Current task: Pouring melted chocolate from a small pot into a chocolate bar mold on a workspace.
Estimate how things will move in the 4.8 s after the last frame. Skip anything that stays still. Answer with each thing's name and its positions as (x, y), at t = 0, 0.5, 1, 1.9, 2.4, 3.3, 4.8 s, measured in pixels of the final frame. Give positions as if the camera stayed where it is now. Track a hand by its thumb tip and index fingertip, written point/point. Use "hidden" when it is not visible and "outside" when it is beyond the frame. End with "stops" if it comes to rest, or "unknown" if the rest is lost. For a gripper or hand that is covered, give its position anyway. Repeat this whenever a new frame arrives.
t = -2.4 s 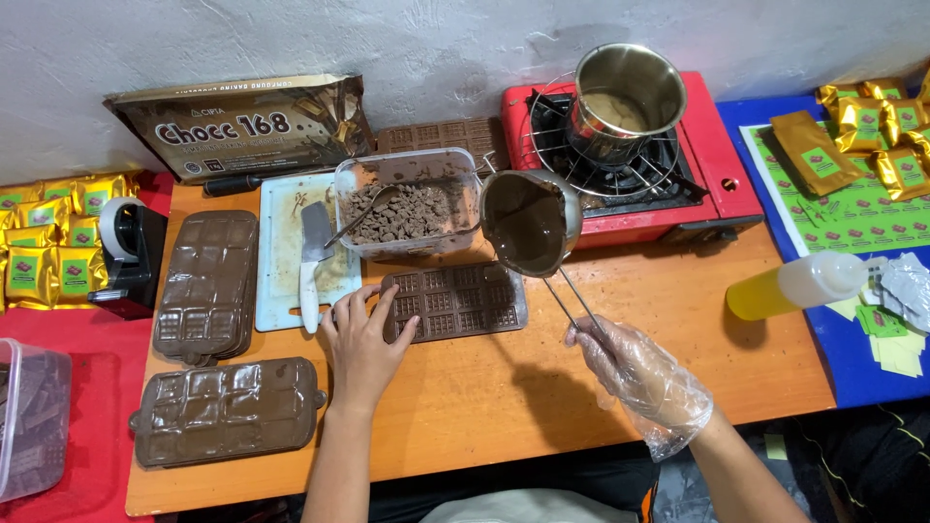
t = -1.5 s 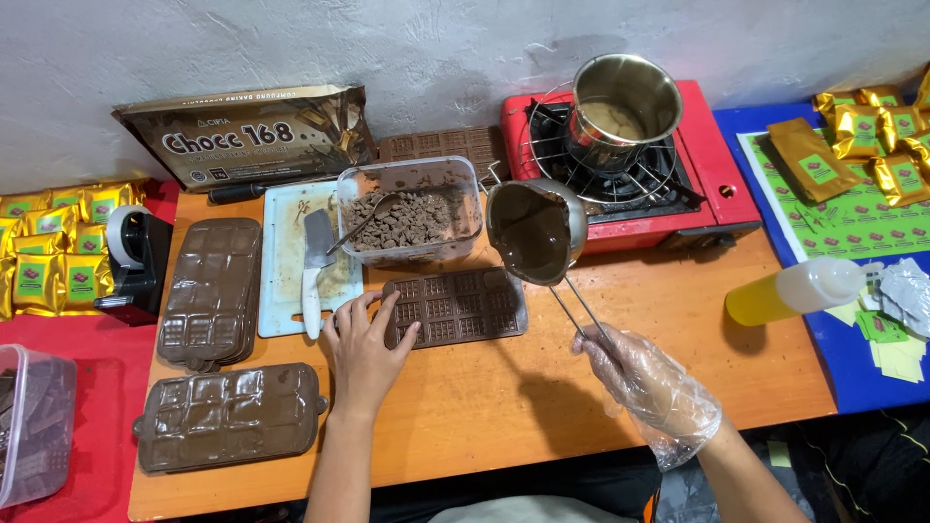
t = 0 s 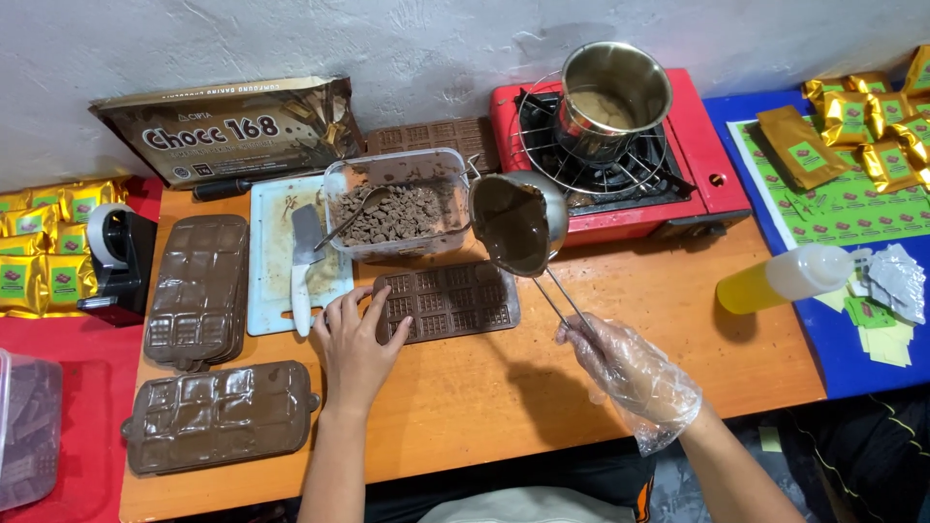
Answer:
small long-handled steel pot of melted chocolate: (517, 222) (510, 220) (520, 223) (557, 202) (550, 199) (550, 237) (522, 254)
right hand: (576, 343)/(563, 342) (570, 339)/(555, 337) (582, 342)/(561, 343) (615, 319)/(598, 326) (615, 315)/(602, 322) (615, 371)/(597, 359) (607, 319)/(597, 345)

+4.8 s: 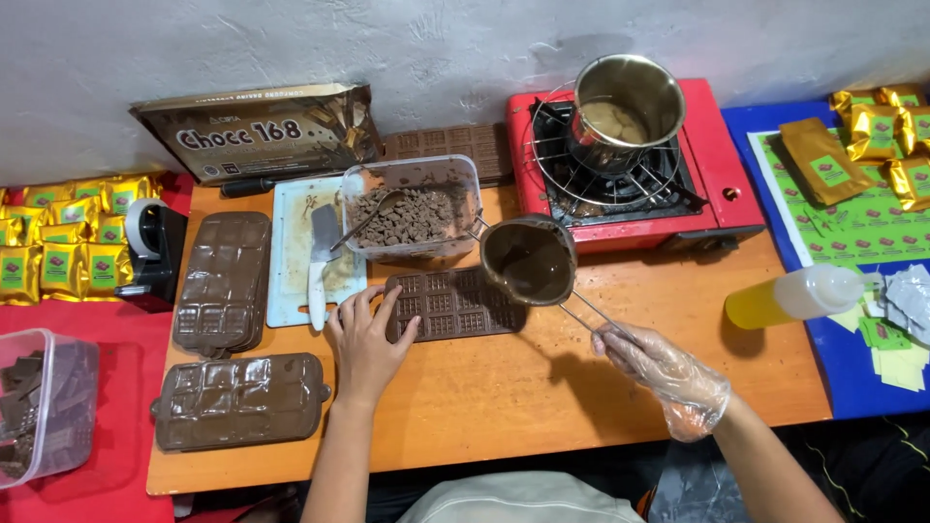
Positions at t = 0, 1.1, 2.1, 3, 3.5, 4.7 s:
right hand: (608, 328)/(598, 353) (629, 304)/(604, 343) (621, 311)/(601, 347) (613, 316)/(599, 351) (626, 321)/(606, 351) (629, 313)/(611, 350)

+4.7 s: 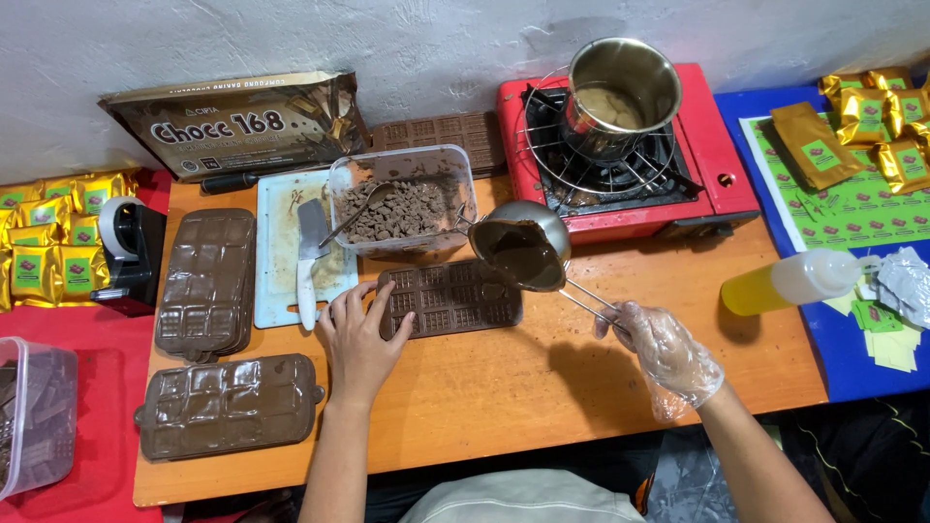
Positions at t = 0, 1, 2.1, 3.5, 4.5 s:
small long-handled steel pot of melted chocolate: (520, 247) (521, 253) (527, 234) (493, 212) (485, 226)
right hand: (627, 303)/(610, 340) (630, 308)/(604, 340) (642, 287)/(603, 322) (597, 272)/(562, 311) (587, 284)/(579, 325)

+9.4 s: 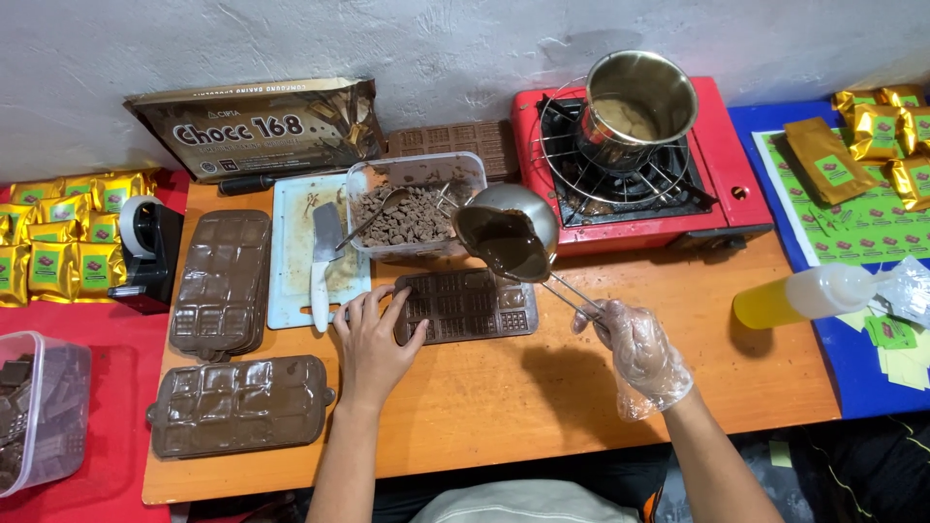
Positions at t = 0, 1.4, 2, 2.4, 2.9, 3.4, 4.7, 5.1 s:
small long-handled steel pot of melted chocolate: (506, 234) (501, 230) (490, 221) (487, 232) (504, 230) (499, 221) (512, 224) (516, 222)
right hand: (608, 302)/(579, 325) (606, 297)/(575, 320) (596, 289)/(566, 314) (594, 298)/(569, 326) (609, 299)/(579, 324) (604, 291)/(572, 316) (622, 287)/(582, 324) (639, 286)/(591, 314)

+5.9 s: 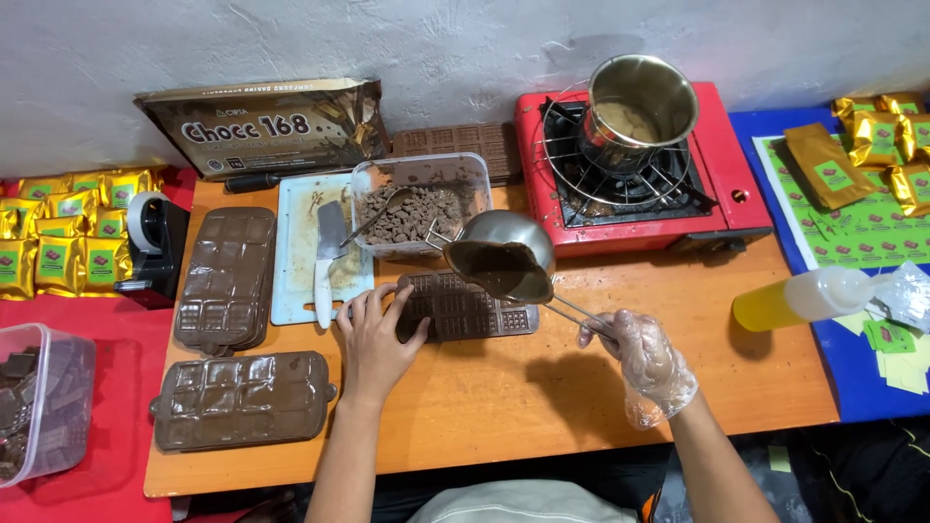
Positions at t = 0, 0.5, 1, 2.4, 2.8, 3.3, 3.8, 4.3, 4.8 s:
right hand: (618, 313)/(586, 346) (622, 312)/(590, 346) (617, 311)/(594, 347) (595, 315)/(585, 336) (601, 317)/(587, 339) (619, 304)/(585, 339) (616, 304)/(592, 343) (620, 305)/(593, 344) (624, 307)/(598, 348)

